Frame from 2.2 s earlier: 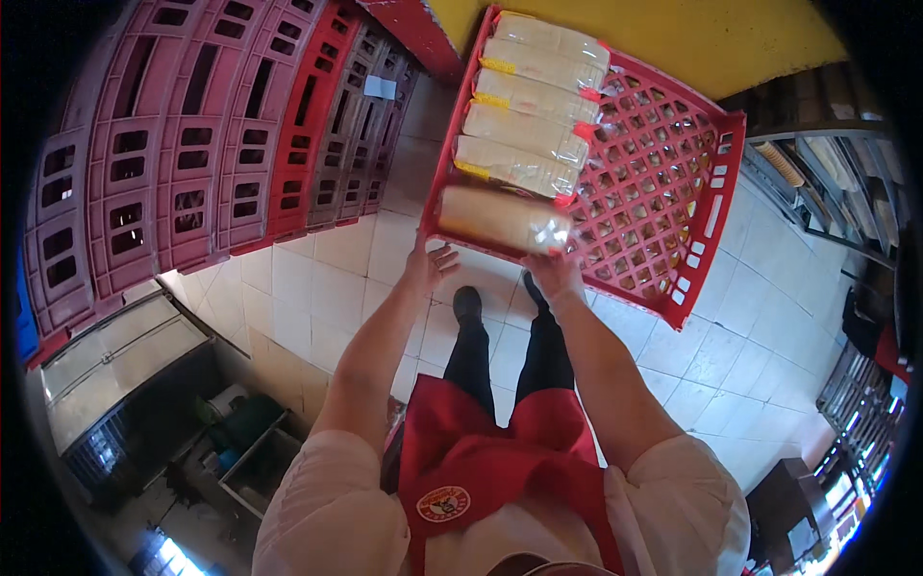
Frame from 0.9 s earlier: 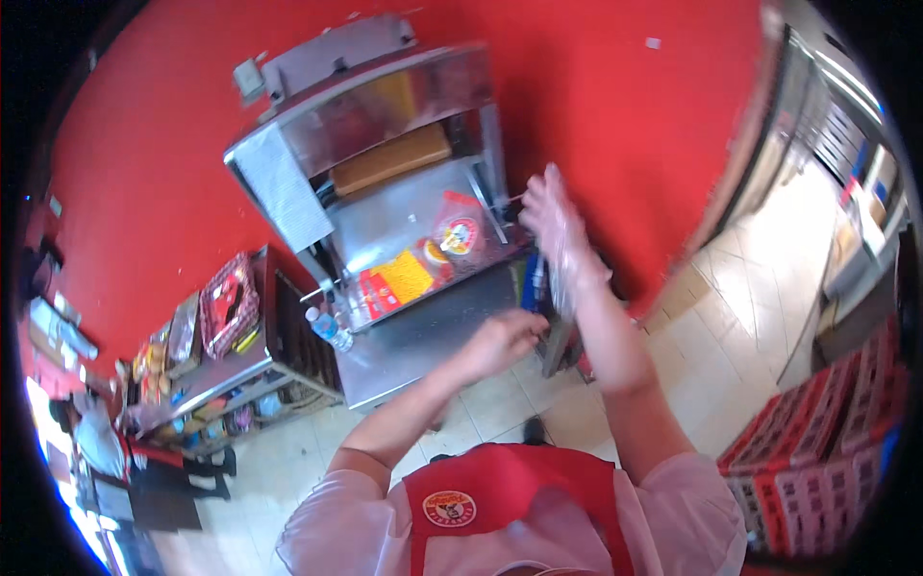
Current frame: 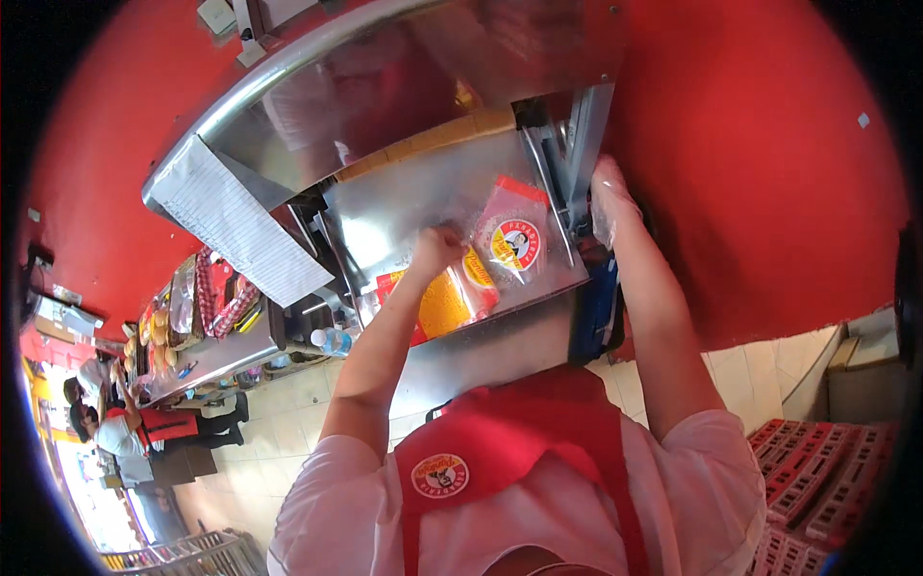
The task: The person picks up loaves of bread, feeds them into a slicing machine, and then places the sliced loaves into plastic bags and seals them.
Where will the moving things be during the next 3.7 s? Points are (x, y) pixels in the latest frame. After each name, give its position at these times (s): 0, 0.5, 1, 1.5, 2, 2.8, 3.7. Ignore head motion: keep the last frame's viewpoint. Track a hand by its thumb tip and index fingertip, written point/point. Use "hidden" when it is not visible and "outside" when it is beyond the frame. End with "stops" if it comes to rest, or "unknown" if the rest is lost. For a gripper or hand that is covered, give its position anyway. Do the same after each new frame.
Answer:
printed plastic bread bag: (440, 298) (417, 291) (404, 330) (423, 334) (393, 289) (379, 288) (384, 292)
left hand: (463, 251)/(459, 245) (430, 209)/(416, 208) (399, 299)/(376, 244) (383, 301)/(400, 318) (333, 192)/(334, 194) (377, 166)/(362, 163) (384, 172)/(351, 169)
right hand: (585, 153)/(577, 155) (504, 261)/(467, 290) (428, 307)/(425, 273) (464, 266)/(456, 258) (497, 120)/(505, 96) (469, 124)/(503, 98) (473, 129)/(518, 105)

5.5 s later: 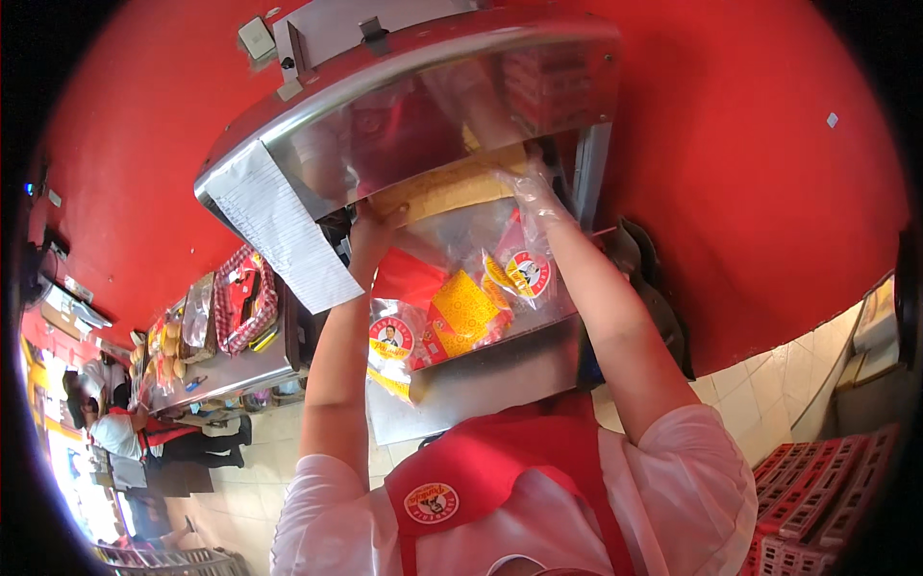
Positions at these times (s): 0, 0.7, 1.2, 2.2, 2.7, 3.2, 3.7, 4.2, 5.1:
golden bread loaf: (448, 187) (442, 191) (444, 194) (463, 342) (470, 373) (483, 393) (479, 385) stops
printed plastic bread bag: (397, 320) (395, 328) (399, 333) (415, 445) (432, 453) (442, 452) (443, 457) (482, 473) (450, 375)
left hand: (406, 210)/(367, 190) (397, 223)/(367, 207) (401, 223)/(375, 209) (431, 446)/(424, 375) (453, 405)/(466, 381) (468, 394)/(469, 367) (448, 415)/(435, 405) (455, 443)/(439, 444) (426, 331)/(434, 322)
right hand: (488, 170)/(528, 139) (479, 185)/(508, 148) (482, 188)/(505, 152) (535, 332)/(504, 331) (514, 350)/(502, 359) (502, 342)/(488, 324) (488, 333)/(473, 306) (526, 470)/(533, 452) (492, 292)/(487, 299)

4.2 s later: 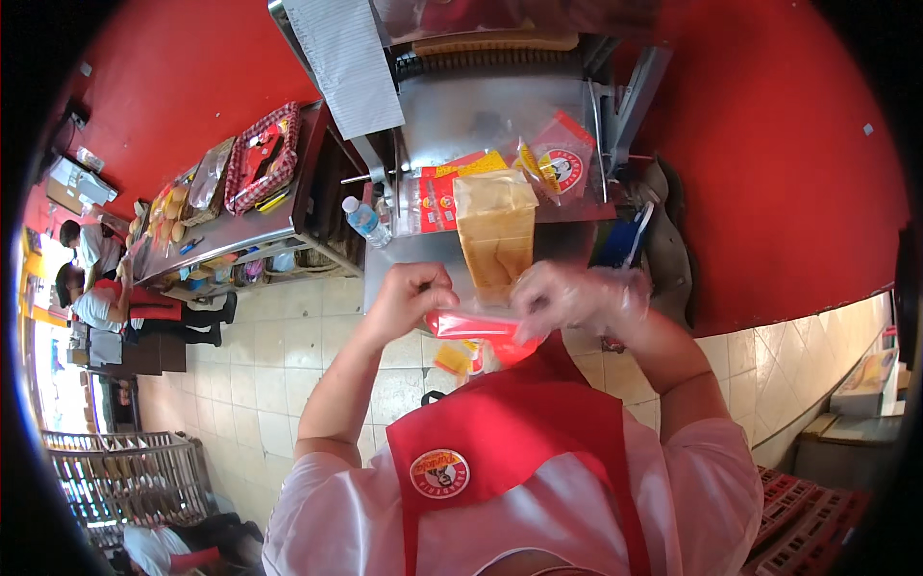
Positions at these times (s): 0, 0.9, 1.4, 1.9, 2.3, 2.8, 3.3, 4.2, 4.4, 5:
golden bread loaf: (496, 230) (496, 230) (496, 230) (496, 230) (496, 230) (483, 255) (495, 277) (593, 211) (620, 121) (559, 94)
printed plastic bread bag: (476, 338) (461, 247) (463, 252) (463, 209) (491, 226) (486, 238) (502, 273) (511, 236) (523, 182) (502, 154)
left hand: (455, 300)/(439, 298) (449, 198)/(459, 190) (463, 225)/(469, 224) (481, 249)/(476, 245) (475, 273)/(471, 278) (469, 319)/(473, 324) (393, 256)/(398, 257) (510, 234)/(517, 204) (500, 149)/(512, 98) (489, 116)/(503, 55)
right hand: (525, 344)/(535, 329) (525, 175)/(518, 181) (529, 207)/(519, 205) (546, 241)/(533, 237) (542, 231)/(540, 222) (495, 202)/(490, 196) (539, 260)/(513, 262) (520, 235)/(498, 240) (592, 175)/(580, 189) (635, 119)/(636, 125)

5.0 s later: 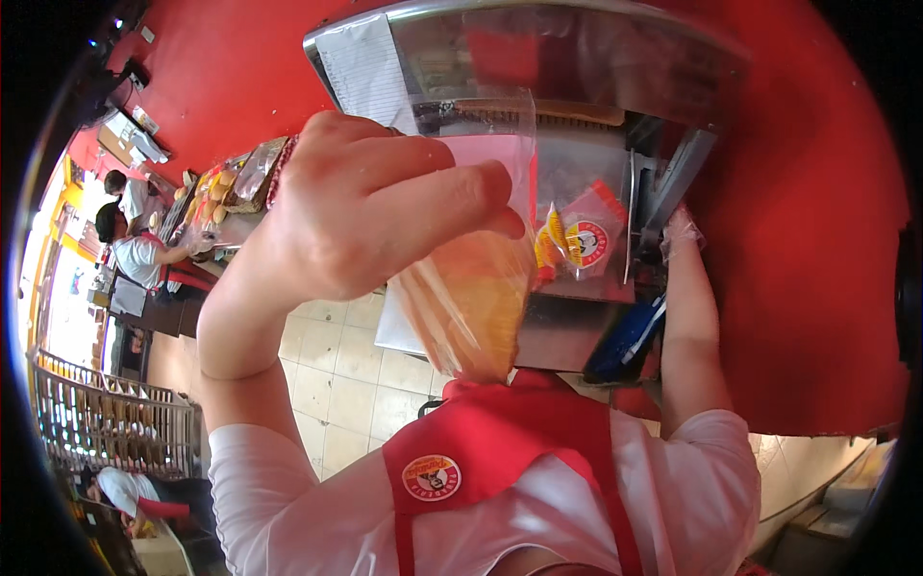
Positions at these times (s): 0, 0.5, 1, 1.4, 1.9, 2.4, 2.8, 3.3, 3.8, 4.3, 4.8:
golden bread loaf: (464, 305) (462, 358) (482, 357) (479, 354) (490, 355) (492, 347) (490, 352) (487, 348) (476, 384) (461, 480) (315, 463)
printed plastic bread bag: (464, 288) (464, 350) (483, 347) (480, 346) (492, 352) (494, 342) (493, 347) (489, 336) (481, 376) (469, 470) (318, 453)
left hand: (466, 237)/(476, 183) (494, 259)/(480, 228) (420, 275)/(414, 264) (497, 289)/(513, 285) (491, 329)/(513, 335) (498, 307)/(505, 295) (505, 322)/(509, 309) (425, 258)/(415, 250) (509, 305)/(530, 249) (601, 500)/(568, 440) (382, 506)/(300, 519)
right hand: (674, 189)/(674, 195) (471, 279)/(466, 231) (565, 331)/(571, 317) (544, 307)/(546, 291) (536, 303)/(540, 297) (532, 301)/(533, 294) (525, 297)/(531, 264) (568, 301)/(569, 293) (536, 311)/(558, 328) (530, 381)/(521, 329) (157, 368)/(233, 397)

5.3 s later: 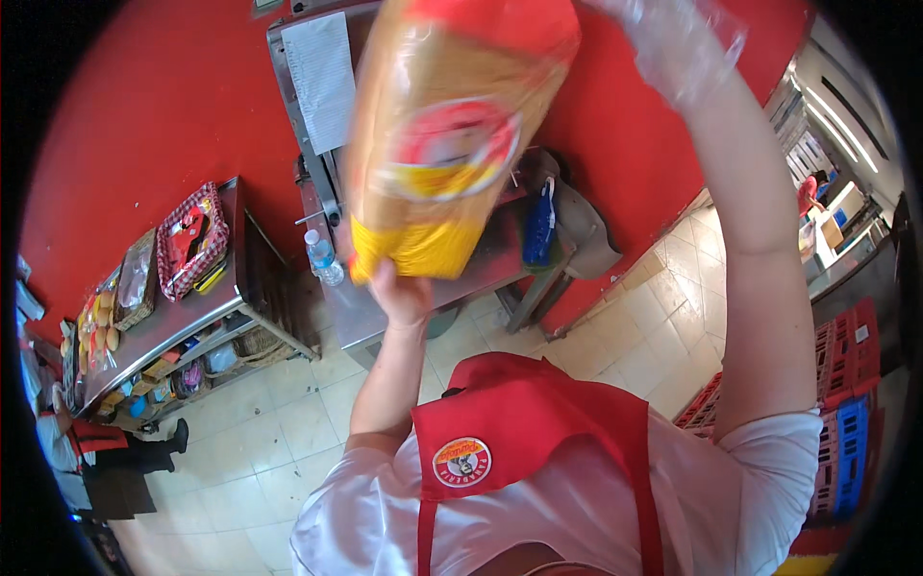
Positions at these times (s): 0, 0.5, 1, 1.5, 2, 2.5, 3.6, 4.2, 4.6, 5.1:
golden bread loaf: (450, 137) (550, 229) (644, 222) (621, 233) (584, 254) (559, 283) (626, 421) (617, 518) (621, 508) (648, 520)
printed plastic bread bag: (450, 137) (551, 226) (644, 220) (618, 230) (581, 252) (559, 282) (627, 424) (617, 518) (621, 508) (648, 520)
left hand: (383, 261)/(379, 212) (513, 166)/(561, 152) (651, 163)/(660, 164) (568, 197)/(570, 196) (522, 226)/(518, 234) (502, 240)/(502, 245) (613, 376)/(618, 396) (639, 481)/(623, 487) (648, 485)/(635, 487) (682, 486)/(673, 492)
right hand: outside (547, 117)/(524, 137) (680, 149)/(661, 129) (585, 197)/(572, 202) (537, 230)/(534, 237) (528, 261)/(531, 261) (743, 441)/(740, 420) (597, 550)/(603, 540) (592, 534)/(598, 527) (607, 549)/(615, 538)

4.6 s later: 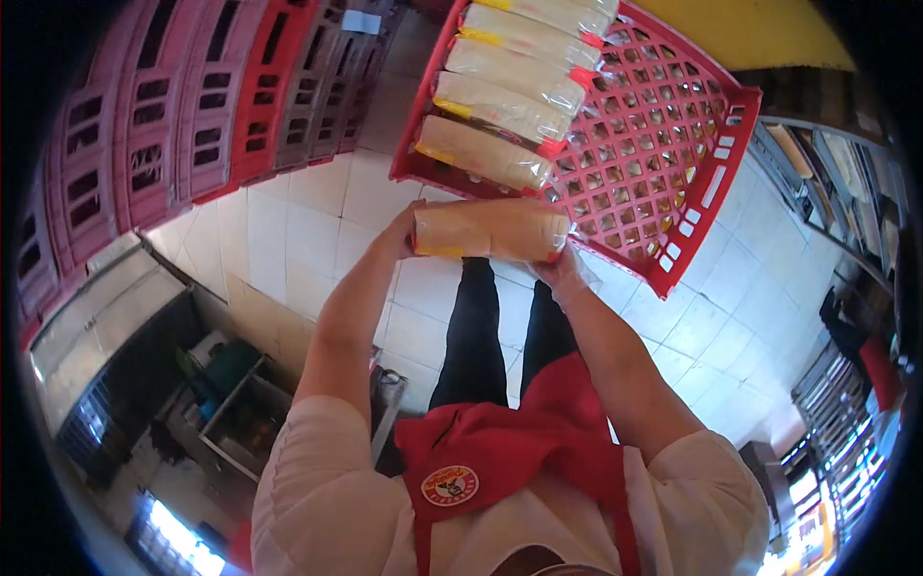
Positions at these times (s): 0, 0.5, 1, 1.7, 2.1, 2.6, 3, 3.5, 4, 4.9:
golden bread loaf: (490, 230) (486, 210) (499, 218) (483, 177) (464, 179) (464, 179) (464, 179) hidden hidden hidden
printed plastic bread bag: (490, 230) (486, 210) (499, 218) (483, 177) (464, 179) (464, 179) (464, 179) hidden hidden hidden
printed plastic bread bag: (418, 571) (418, 571) (418, 571) (418, 571) (418, 571) (418, 571) (418, 571) (418, 571) (418, 571) outside
left hand: (425, 199)/(444, 215) (380, 180)/(404, 168) (423, 171)/(442, 172) (420, 165)/(433, 167) (423, 197)/(412, 188) (485, 339)/(489, 332) (433, 476)/(438, 469) (406, 556)/(390, 553) (401, 570)/(399, 569) outside
right hand: (558, 228)/(540, 219) (575, 226)/(549, 213) (566, 238)/(554, 227) (551, 193)/(531, 185) (520, 197)/(545, 197) (474, 243)/(476, 226) (269, 468)/(252, 458) (300, 574)/(303, 570) (328, 554)/(331, 549) outside

